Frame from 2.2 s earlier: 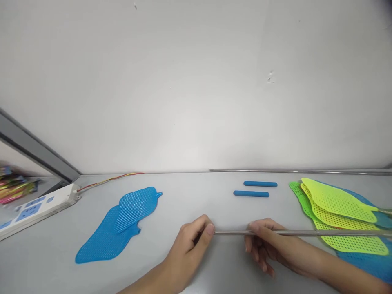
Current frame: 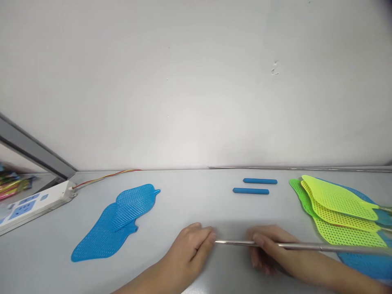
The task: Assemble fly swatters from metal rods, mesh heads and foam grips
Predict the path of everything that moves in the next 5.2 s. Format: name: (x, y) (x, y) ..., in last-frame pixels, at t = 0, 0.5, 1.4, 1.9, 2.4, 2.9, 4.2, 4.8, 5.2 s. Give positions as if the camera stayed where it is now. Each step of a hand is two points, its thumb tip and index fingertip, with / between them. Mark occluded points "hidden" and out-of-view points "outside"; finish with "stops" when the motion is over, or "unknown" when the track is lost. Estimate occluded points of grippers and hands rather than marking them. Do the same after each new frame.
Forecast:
telescopic metal rod: (293, 246) (293, 247) (287, 230) (288, 229) (288, 234) (293, 247) (273, 228) (281, 238) (280, 241)
left hand: (215, 236)/(206, 256) (215, 234)/(208, 256) (204, 217)/(204, 231) (207, 219)/(205, 232) (207, 225)/(197, 245) (217, 238)/(206, 256) (207, 218)/(207, 232) (210, 224)/(199, 245) (209, 225)/(200, 245)
right hand: (253, 237)/(255, 267) (251, 233)/(252, 266) (256, 216)/(268, 245) (257, 214)/(267, 246) (255, 219)/(264, 257) (254, 235)/(261, 268) (263, 211)/(279, 247) (260, 222)/(278, 255) (258, 225)/(277, 257)

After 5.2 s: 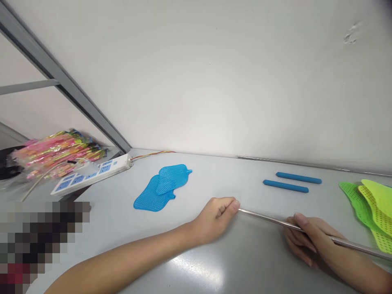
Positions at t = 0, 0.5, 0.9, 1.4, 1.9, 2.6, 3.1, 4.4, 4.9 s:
telescopic metal rod: (318, 234) (317, 226) (324, 229) (331, 219) (329, 229) (328, 237) (330, 230) (333, 234) (331, 229)
left hand: (238, 203)/(227, 218) (234, 197)/(238, 215) (243, 208)/(249, 214) (244, 214)/(243, 227) (240, 217)/(238, 227) (241, 216)/(235, 230) (243, 215)/(234, 229) (245, 226)/(238, 235) (246, 222)/(238, 232)
right hand: (290, 215)/(309, 250) (292, 206)/(312, 242) (295, 210)/(316, 243) (320, 197)/(337, 231) (320, 205)/(334, 240) (307, 212)/(314, 249) (307, 208)/(324, 245) (308, 207)/(318, 239) (306, 206)/(315, 240)

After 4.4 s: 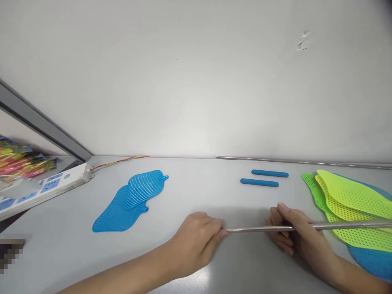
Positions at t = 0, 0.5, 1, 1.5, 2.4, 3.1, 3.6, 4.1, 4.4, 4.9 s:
telescopic metal rod: (300, 227) (298, 223) (296, 206) (296, 207) (294, 217) (296, 210) (295, 210) (294, 215) (294, 215) (294, 208)
left hand: (224, 233)/(218, 243) (225, 228)/(218, 240) (222, 214)/(219, 228) (221, 216)/(215, 231) (220, 217)/(212, 233) (220, 215)/(218, 231) (219, 216)/(212, 232) (217, 215)/(208, 230) (218, 214)/(208, 230) (224, 218)/(225, 229)
right hand: (279, 204)/(288, 234) (277, 203)/(286, 235) (303, 186)/(311, 215) (295, 187)/(305, 213) (285, 197)/(285, 227) (315, 187)/(316, 217) (301, 188)/(306, 214) (291, 193)/(293, 223) (285, 195)/(288, 223) (292, 190)/(300, 216)

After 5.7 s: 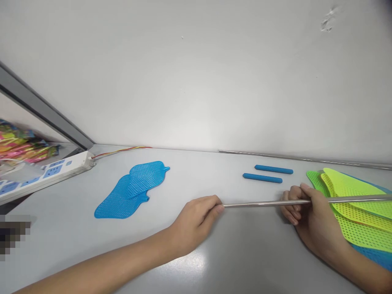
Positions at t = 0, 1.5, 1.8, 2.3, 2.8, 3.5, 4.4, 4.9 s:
telescopic metal rod: (299, 202) (298, 223) (298, 224) (297, 210) (296, 205) (299, 202) (298, 208) (299, 205)
left hand: (221, 206)/(220, 219) (216, 204)/(215, 218) (217, 204)/(214, 218) (220, 205)/(213, 220) (223, 209)/(215, 223) (223, 210)/(213, 224) (219, 207)/(213, 221) (222, 209)/(218, 223)
right hand: (298, 184)/(304, 210) (295, 203)/(276, 232) (290, 206)/(271, 234) (284, 195)/(273, 223) (289, 189)/(297, 217) (300, 183)/(310, 206) (296, 189)/(295, 217) (294, 188)/(294, 214)

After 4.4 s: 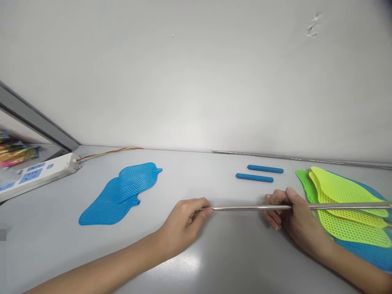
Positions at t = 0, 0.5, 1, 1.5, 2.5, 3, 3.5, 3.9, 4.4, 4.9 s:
telescopic metal rod: (287, 207) (287, 205) (284, 202) (285, 202) (285, 203) (279, 211) (277, 212) (277, 207) stops
left hand: (211, 209)/(205, 224) (214, 211)/(210, 225) (208, 200)/(213, 204) (208, 200)/(203, 218) (210, 202)/(198, 220) (206, 202)/(194, 219) (205, 200)/(193, 218) (206, 198)/(196, 217) (207, 199)/(198, 218) (210, 205)/(210, 221)
right hand: (285, 189)/(284, 217) (283, 188)/(283, 214) (284, 185)/(289, 209) (288, 185)/(294, 210) (286, 187)/(293, 210) (280, 192)/(280, 222) (273, 195)/(272, 226) (273, 193)/(272, 223) (269, 196)/(271, 223) (266, 199)/(272, 227)

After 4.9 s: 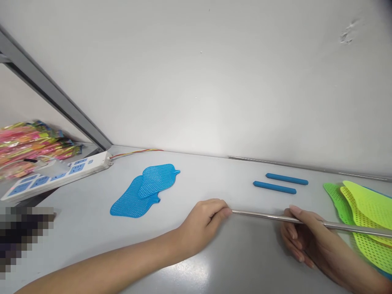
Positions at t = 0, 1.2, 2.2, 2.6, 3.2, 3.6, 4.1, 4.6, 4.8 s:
telescopic metal rod: (305, 221) (311, 236) (308, 226) (308, 227) (310, 239) (310, 238) (310, 233) (310, 236) (311, 241)
left hand: (229, 209)/(229, 225) (229, 216)/(224, 229) (230, 214)/(230, 221) (225, 211)/(222, 226) (226, 221)/(220, 238) (226, 221)/(221, 237) (229, 220)/(221, 235) (229, 225)/(221, 238) (228, 229)/(221, 240)
right hand: (290, 209)/(297, 241) (283, 228)/(279, 254) (282, 212)/(283, 243) (280, 216)/(284, 245) (281, 230)/(282, 256) (280, 228)/(282, 254) (279, 223)/(280, 248) (279, 227)/(281, 253) (280, 233)/(280, 259)

